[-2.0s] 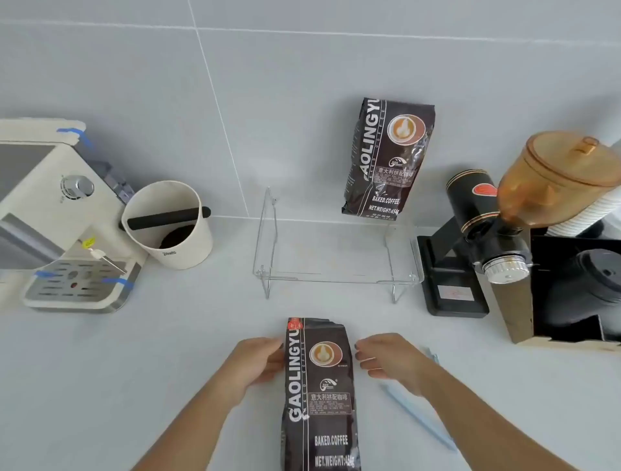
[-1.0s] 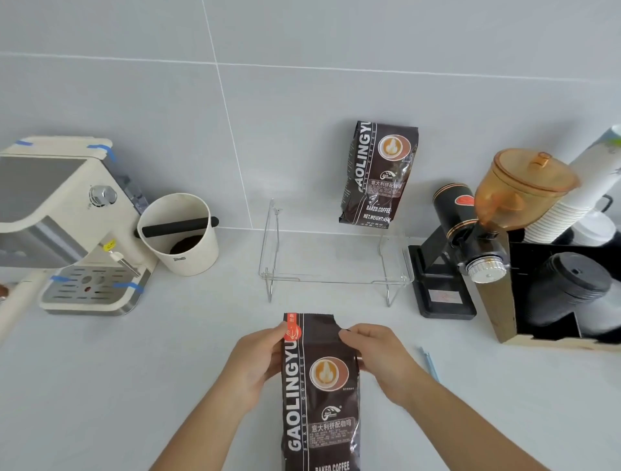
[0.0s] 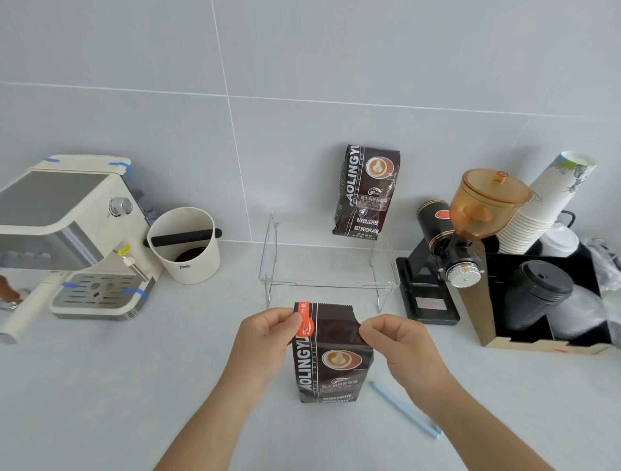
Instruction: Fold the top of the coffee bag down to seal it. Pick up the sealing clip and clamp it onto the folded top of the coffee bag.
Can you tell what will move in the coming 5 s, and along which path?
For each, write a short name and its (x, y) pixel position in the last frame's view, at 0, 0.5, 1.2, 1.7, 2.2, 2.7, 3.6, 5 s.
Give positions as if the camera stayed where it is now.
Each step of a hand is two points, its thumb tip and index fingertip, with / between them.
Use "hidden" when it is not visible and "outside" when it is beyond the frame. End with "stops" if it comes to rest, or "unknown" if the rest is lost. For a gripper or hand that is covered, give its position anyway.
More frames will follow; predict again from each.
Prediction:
dark brown coffee bag: (332, 367) (330, 369) (331, 368) (330, 374) (332, 383) (332, 377) (335, 371) (333, 362)
light blue sealing clip: (408, 410) (408, 410) (408, 410) (408, 410) (408, 410) (408, 410) (412, 399) (340, 317)
left hand: (301, 316)/(310, 319) (307, 330)/(314, 308) (311, 331)/(314, 319) (314, 345)/(323, 329) (313, 353)/(319, 352) (304, 345)/(316, 344) (304, 339)/(314, 336) (298, 328)/(311, 321)
right hand: (362, 331)/(359, 336) (343, 330)/(335, 315) (340, 321)/(338, 318) (337, 331)/(337, 342) (357, 350)/(343, 350) (369, 342)/(363, 342) (442, 418)/(445, 430) (375, 315)/(371, 321)

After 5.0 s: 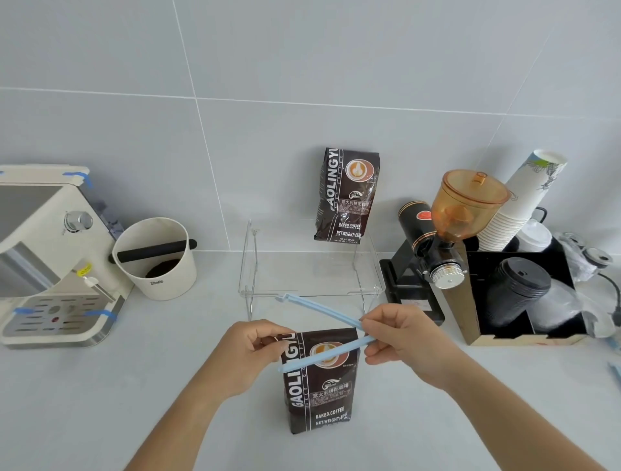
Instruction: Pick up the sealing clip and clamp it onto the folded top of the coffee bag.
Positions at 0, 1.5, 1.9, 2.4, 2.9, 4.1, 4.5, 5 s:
dark brown coffee bag: (321, 381) (320, 389) (321, 389) (318, 389) (319, 391) (317, 398) stops
light blue sealing clip: (326, 333) (316, 342) (316, 341) (315, 345) (316, 347) (314, 355) stops
left hand: (283, 346)/(296, 337) (275, 356)/(284, 343) (279, 367)/(262, 332) (281, 354)/(285, 330) (277, 357)/(287, 342) (277, 364)/(268, 367) (279, 363)/(261, 374) (284, 361)/(287, 353)
right hand: (363, 327)/(358, 334) (354, 356)/(350, 343) (355, 357)/(351, 346) (355, 356)/(349, 344) (355, 358)/(350, 346) (350, 359)/(349, 350) stops

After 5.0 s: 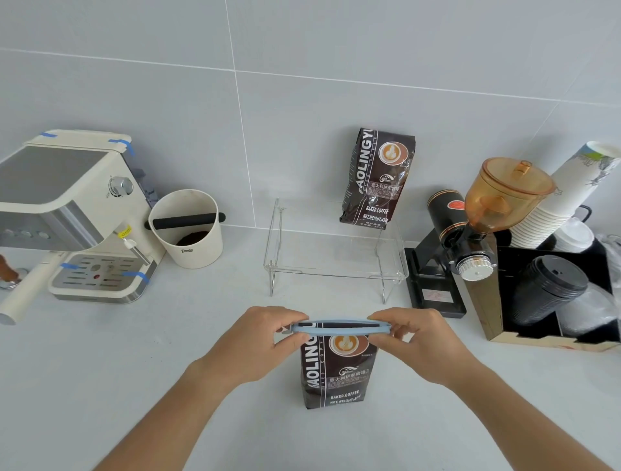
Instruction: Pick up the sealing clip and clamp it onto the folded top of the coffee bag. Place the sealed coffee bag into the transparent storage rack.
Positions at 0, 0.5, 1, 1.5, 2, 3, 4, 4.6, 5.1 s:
dark brown coffee bag: (338, 369) (339, 366) (339, 369) (336, 370) (335, 345) (317, 182) (313, 177) (314, 173) (312, 170)
light blue sealing clip: (339, 327) (342, 325) (339, 331) (336, 332) (335, 292) (319, 112) (313, 135) (314, 128) (312, 125)
left hand: (307, 331)/(310, 324) (313, 326)/(316, 319) (315, 380)/(317, 341) (315, 398)/(315, 357) (311, 378)/(309, 342) (294, 214)/(292, 187) (295, 194)/(297, 175) (299, 192)/(299, 172) (298, 190)/(300, 181)
right hand: (371, 338)/(368, 326) (367, 334)/(366, 327) (365, 377)/(357, 343) (360, 393)/(355, 352) (362, 374)/(355, 338) (339, 212)/(336, 189) (325, 199)/(325, 177) (325, 193)/(327, 178) (329, 187)/(321, 176)

